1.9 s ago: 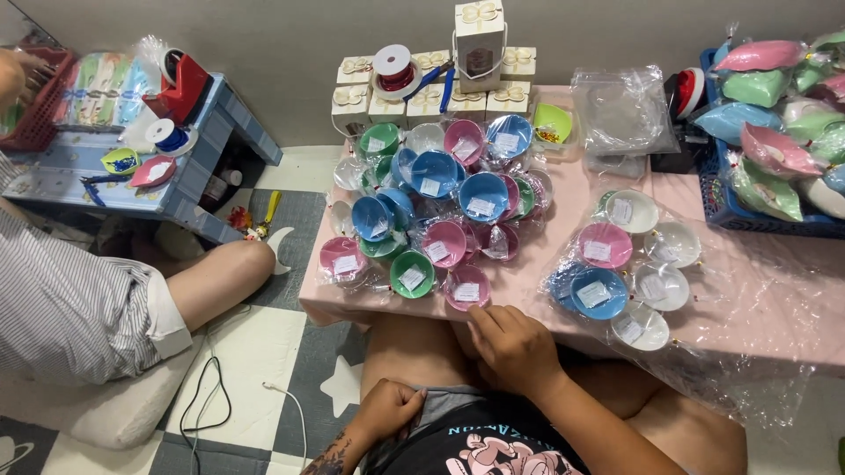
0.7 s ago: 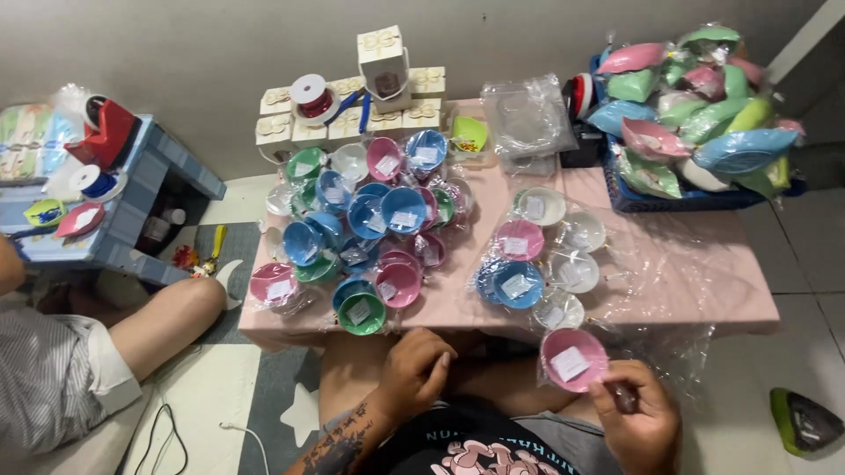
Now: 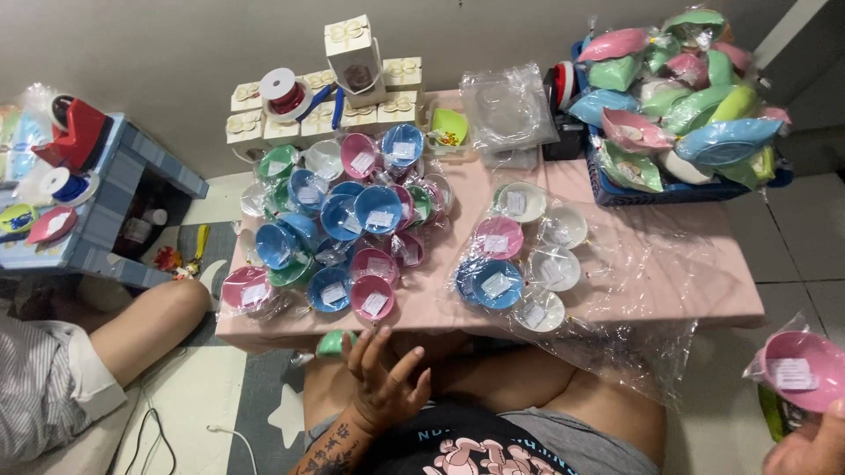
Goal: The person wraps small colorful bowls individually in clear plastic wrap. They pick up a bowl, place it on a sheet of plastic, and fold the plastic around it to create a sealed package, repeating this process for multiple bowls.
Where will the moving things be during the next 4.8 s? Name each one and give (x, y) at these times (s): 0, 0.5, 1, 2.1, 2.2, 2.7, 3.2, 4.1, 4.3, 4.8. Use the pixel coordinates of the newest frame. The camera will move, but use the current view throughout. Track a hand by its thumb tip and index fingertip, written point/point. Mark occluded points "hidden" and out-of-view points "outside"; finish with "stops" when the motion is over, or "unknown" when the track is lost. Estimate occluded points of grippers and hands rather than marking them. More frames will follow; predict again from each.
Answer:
wrapped pink bowl: (804, 369) (702, 319) (628, 269) (598, 244) (591, 242) (575, 230) (571, 224) stops
wrapped green bowl: (335, 344) (358, 382) (366, 376) hidden hidden hidden hidden (356, 373) (356, 373) (373, 387)
left hand: (428, 370)/(419, 351) (352, 388)/(344, 371) (386, 398)/(378, 370) (526, 273)/(522, 224) (525, 272)/(526, 221) (535, 269)/(544, 216) (535, 264)/(545, 209) (466, 322)/(477, 295) (419, 389)/(426, 377) (375, 409)/(385, 387)
right hand: (839, 411)/outside (737, 337)/(743, 338) (664, 295)/(660, 281) (639, 278)/(632, 261) (628, 277)/(620, 263) (593, 259)/(604, 233) (602, 237)/(596, 236) (668, 295)/(658, 269) (744, 320)/(732, 305) (617, 408)/(609, 391)

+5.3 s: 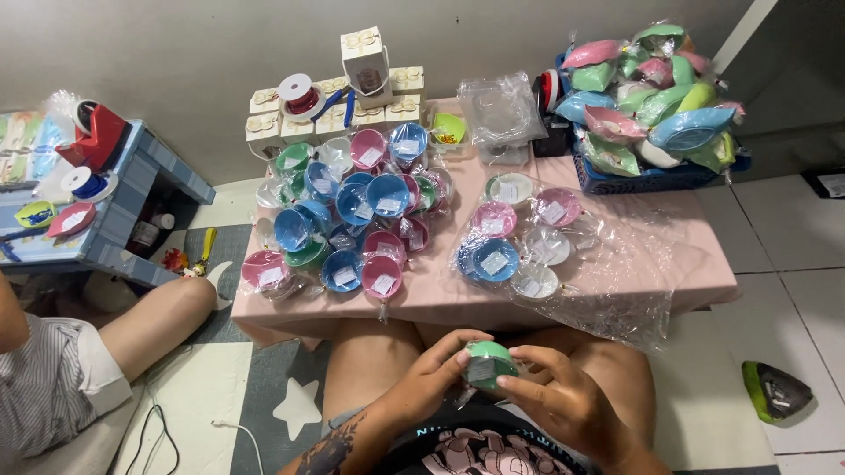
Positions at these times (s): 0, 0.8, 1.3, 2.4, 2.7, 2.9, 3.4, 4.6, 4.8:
wrapped green bowl: (488, 364) (576, 298) (716, 274) (554, 244) (547, 245) (550, 229) (552, 240) (548, 231) (545, 236)
left hand: (469, 355)/(489, 343) (558, 318)/(557, 284) (517, 280)/(489, 234) (513, 289)/(490, 240) (509, 287)/(492, 240) (506, 285)/(487, 239) (505, 283)/(484, 234) (497, 279)/(499, 239) (499, 271)/(498, 240)
right hand: (510, 394)/(504, 379) (582, 334)/(584, 317) (731, 316)/(728, 293) (579, 303)/(570, 253) (600, 248)/(570, 229) (592, 273)/(586, 230) (581, 286)/(539, 277) (555, 284)/(539, 256) (551, 285)/(533, 254)

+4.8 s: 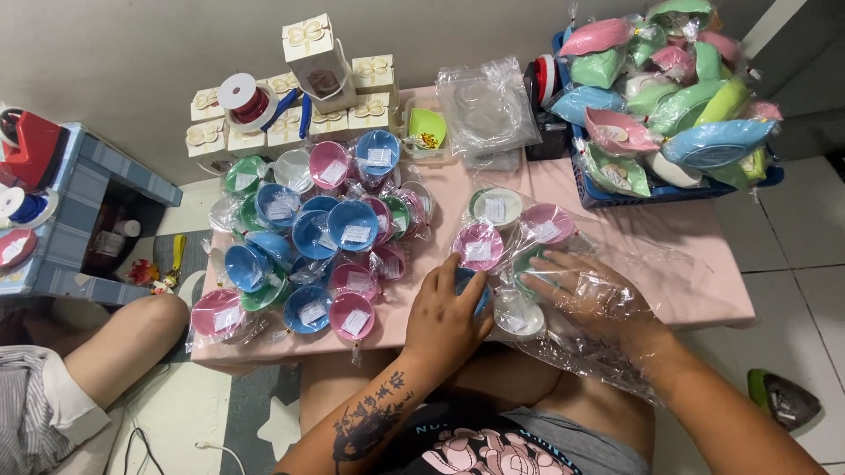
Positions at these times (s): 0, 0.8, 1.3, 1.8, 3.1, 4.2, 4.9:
wrapped pink bowl: (351, 315) (351, 315) (351, 315) (351, 315) (351, 315) (392, 341) (751, 342)
left hand: (485, 307)/(483, 273) (503, 325)/(481, 274) (508, 324)/(481, 270) (509, 324)/(473, 262) (437, 359)/(435, 341) (388, 379)/(387, 377) (463, 324)/(458, 306)
right hand: (545, 312)/(524, 278) (545, 312)/(521, 278) (531, 326)/(525, 270) (524, 317)/(519, 260) (733, 328)/(708, 312) (457, 412)/(449, 372) (762, 345)/(811, 338)

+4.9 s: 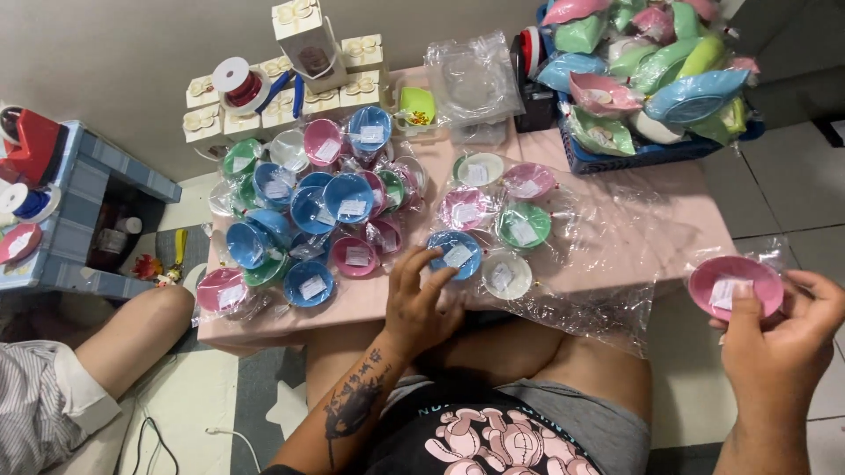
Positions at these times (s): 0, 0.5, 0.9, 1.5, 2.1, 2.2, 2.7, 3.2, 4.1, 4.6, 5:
wrapped pink bowl: (735, 288) (601, 265) (562, 279) (557, 280) (539, 282) (536, 281) (520, 277) (510, 274) stops
left hand: (460, 289)/(454, 270) (476, 303)/(462, 255) (477, 299)/(462, 254) (476, 299)/(461, 253) (478, 298)/(462, 252) (477, 299)/(462, 253) (477, 298)/(464, 256) (478, 296)/(468, 256) (505, 248)/(507, 207) (506, 230)/(528, 194) (534, 287)/(532, 213)
right hand: (746, 290)/(791, 277) (611, 267)/(608, 253) (576, 308)/(579, 267) (582, 294)/(565, 258) (566, 294)/(548, 267) (558, 296)/(552, 263) (550, 280)/(530, 271) (537, 295)/(515, 277) (528, 297)/(508, 268) (587, 269)/(576, 246) (566, 269)/(570, 244)

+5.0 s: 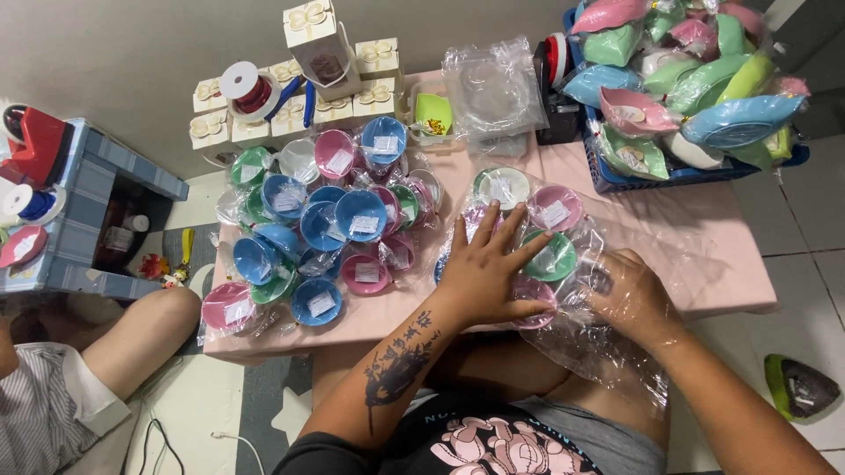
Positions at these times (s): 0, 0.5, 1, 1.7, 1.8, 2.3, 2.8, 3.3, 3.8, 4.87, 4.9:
left hand: (551, 312)/(551, 233) (550, 313)/(550, 232) (553, 310)/(553, 229) (550, 310)/(551, 226) (555, 290)/(549, 214) (555, 277)/(549, 210) (552, 275)/(547, 205) (552, 278)/(550, 208) (542, 271)/(554, 235) (530, 326)/(531, 256) (530, 325)/(531, 255)
right hand: (583, 289)/(589, 261) (574, 285)/(585, 252) (568, 273)/(584, 238) (587, 234)/(581, 214) (589, 222)/(584, 215) (580, 238)/(583, 213) (583, 268)/(584, 219) (587, 295)/(579, 216) (596, 294)/(592, 269) (546, 301)/(546, 289) (545, 303)/(546, 291)

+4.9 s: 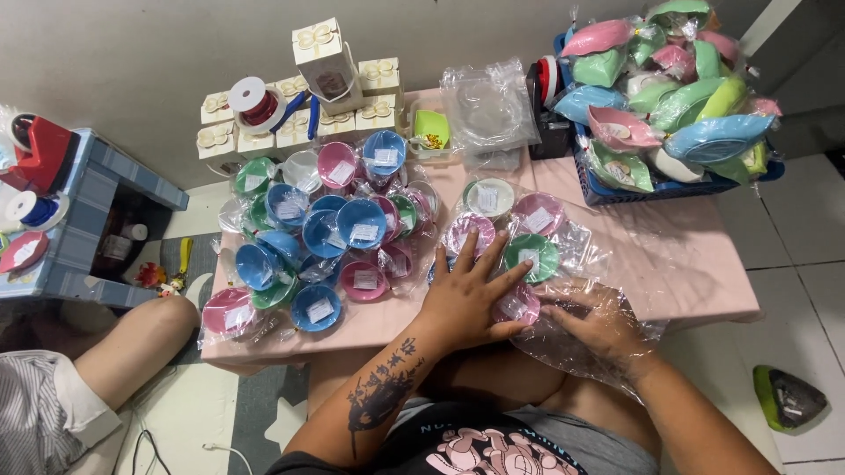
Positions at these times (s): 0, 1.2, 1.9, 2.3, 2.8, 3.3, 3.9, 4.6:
left hand: (527, 331)/(528, 263) (528, 331)/(526, 253) (531, 300)/(523, 230) (529, 304)/(521, 236) (525, 304)/(520, 235) (524, 305)/(530, 253) (542, 253)/(540, 204) (544, 257)/(537, 211)
right hand: (542, 310)/(542, 299) (558, 281)/(553, 270) (607, 258)/(602, 231) (578, 261)/(573, 226) (551, 267)/(558, 218) (543, 270)/(552, 217) (561, 265)/(569, 226) (577, 273)/(583, 230)

